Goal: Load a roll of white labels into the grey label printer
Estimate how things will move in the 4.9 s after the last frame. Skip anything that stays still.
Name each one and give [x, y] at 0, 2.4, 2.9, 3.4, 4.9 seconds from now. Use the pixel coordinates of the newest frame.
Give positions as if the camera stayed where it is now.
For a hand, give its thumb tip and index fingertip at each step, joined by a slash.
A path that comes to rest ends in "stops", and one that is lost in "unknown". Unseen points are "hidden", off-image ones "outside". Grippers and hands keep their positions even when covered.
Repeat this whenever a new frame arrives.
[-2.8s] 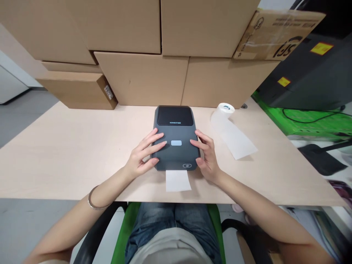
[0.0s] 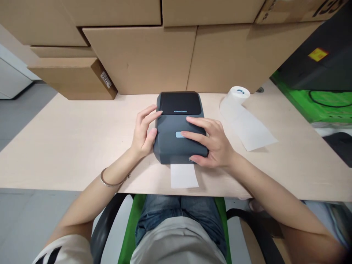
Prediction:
grey label printer with hinged lid: [179, 128] [178, 105] [180, 103] [180, 98] [179, 103]
small narrow white paper roll: hidden [176, 129] [179, 129] [179, 119] [207, 108]
left hand: [156, 132]/[162, 112] [159, 139]/[155, 120] [167, 125]/[161, 125] [161, 125]/[158, 132] [160, 125]/[159, 132]
right hand: [191, 155]/[181, 134] [226, 39]/[221, 40] [182, 124]/[183, 129] [165, 103]/[166, 96] [251, 99]/[250, 92]

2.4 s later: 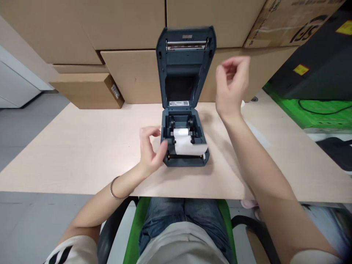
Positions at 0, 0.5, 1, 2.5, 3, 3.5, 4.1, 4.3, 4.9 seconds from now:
grey label printer with hinged lid: [183, 114] [182, 111] [183, 107] [182, 111] [182, 110] [182, 111] [184, 104] [184, 94] [181, 105]
small narrow white paper roll: [181, 133] [182, 135] [182, 125] [207, 115] stops
large wide white label roll: [234, 107] [234, 107] [234, 107] [234, 107] [233, 108] [232, 109] [182, 115] [176, 118] [176, 125]
left hand: [166, 142]/[162, 126] [171, 131]/[165, 131] [165, 131]/[163, 138] [165, 131]/[163, 137] stops
right hand: [220, 61]/[216, 62] [185, 130]/[185, 134] [169, 112]/[169, 105] [246, 107]/[245, 101] [222, 112]/[236, 98] [227, 113]/[235, 105] [189, 129]/[180, 108] [181, 130]/[172, 109] [177, 133]/[175, 120]

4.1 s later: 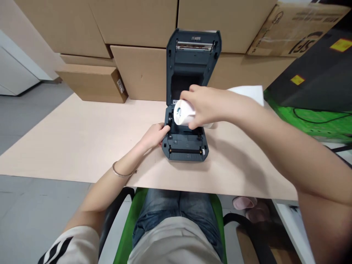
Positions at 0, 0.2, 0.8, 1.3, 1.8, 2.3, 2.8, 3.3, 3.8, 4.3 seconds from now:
grey label printer with hinged lid: [188, 103] [188, 94] [184, 104] [185, 106] stops
large wide white label roll: [186, 112] [179, 115] [178, 122] [182, 123] stops
right hand: [191, 126]/[184, 106] [183, 127]/[176, 107] [179, 130]/[178, 118] [220, 126]/[214, 132] [207, 163]/[192, 162] [188, 148]/[183, 141] [172, 167]/[176, 142] [176, 168]/[179, 144] [172, 163]/[176, 141] [203, 154]/[198, 150]

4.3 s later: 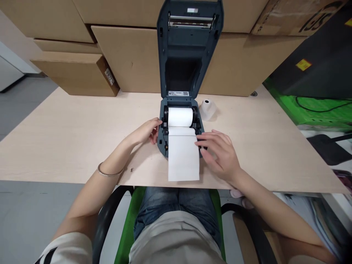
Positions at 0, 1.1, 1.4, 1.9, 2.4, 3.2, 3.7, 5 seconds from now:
grey label printer with hinged lid: [180, 98] [180, 98] [180, 98] [182, 98] [185, 99] [183, 121] [182, 124] [182, 124]
left hand: [162, 122]/[160, 129] [167, 131]/[165, 127] [167, 129]/[165, 126] [174, 142]/[161, 132] [141, 100]/[153, 114] [171, 154]/[165, 111] [171, 157]/[168, 121] [165, 130]/[166, 118]
right hand: [201, 149]/[196, 145] [202, 142]/[196, 131] [203, 143]/[195, 132] outside [210, 62]/[203, 39] [199, 148]/[192, 126] [200, 150]/[196, 136] [212, 155]/[202, 139]

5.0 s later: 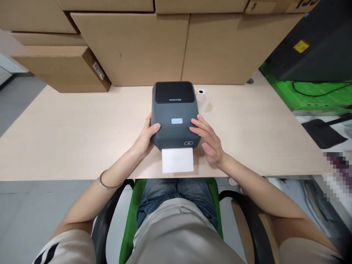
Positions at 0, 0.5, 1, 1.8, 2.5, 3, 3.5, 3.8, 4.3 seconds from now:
grey label printer with hinged lid: [175, 116] [176, 116] [171, 115] [163, 112] [174, 115] [176, 116] [176, 116] [177, 116] [178, 113]
left hand: [158, 122]/[159, 111] [158, 124]/[159, 112] [155, 121]/[158, 110] [153, 119]/[157, 112] [155, 121]/[157, 110] [150, 116]/[161, 108] [146, 114]/[159, 109] stops
right hand: [204, 145]/[193, 129] [203, 147]/[192, 128] [341, 169]/[351, 164] outside/[342, 175] [194, 140]/[187, 120] [183, 143]/[177, 122] [184, 143]/[183, 111] [187, 154]/[194, 112] [187, 144]/[184, 124]

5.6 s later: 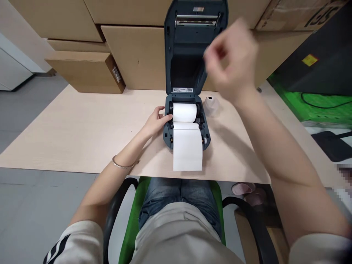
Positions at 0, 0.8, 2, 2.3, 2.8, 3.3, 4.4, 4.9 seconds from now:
small narrow white paper roll: [210, 103] [210, 103] [210, 103] [210, 103] [209, 105] [213, 99] [183, 116] [182, 117]
large wide white label roll: [185, 113] [184, 108] [233, 101] [233, 101] [236, 107] stops
left hand: [172, 115]/[166, 108] [169, 118]/[173, 107] stops
right hand: [207, 45]/[198, 56] [187, 118]/[183, 102] [229, 111]/[226, 96] [228, 113]/[228, 87] [209, 106]/[205, 98] [215, 99]/[212, 89] [184, 120]/[180, 114] [179, 117]/[179, 116]

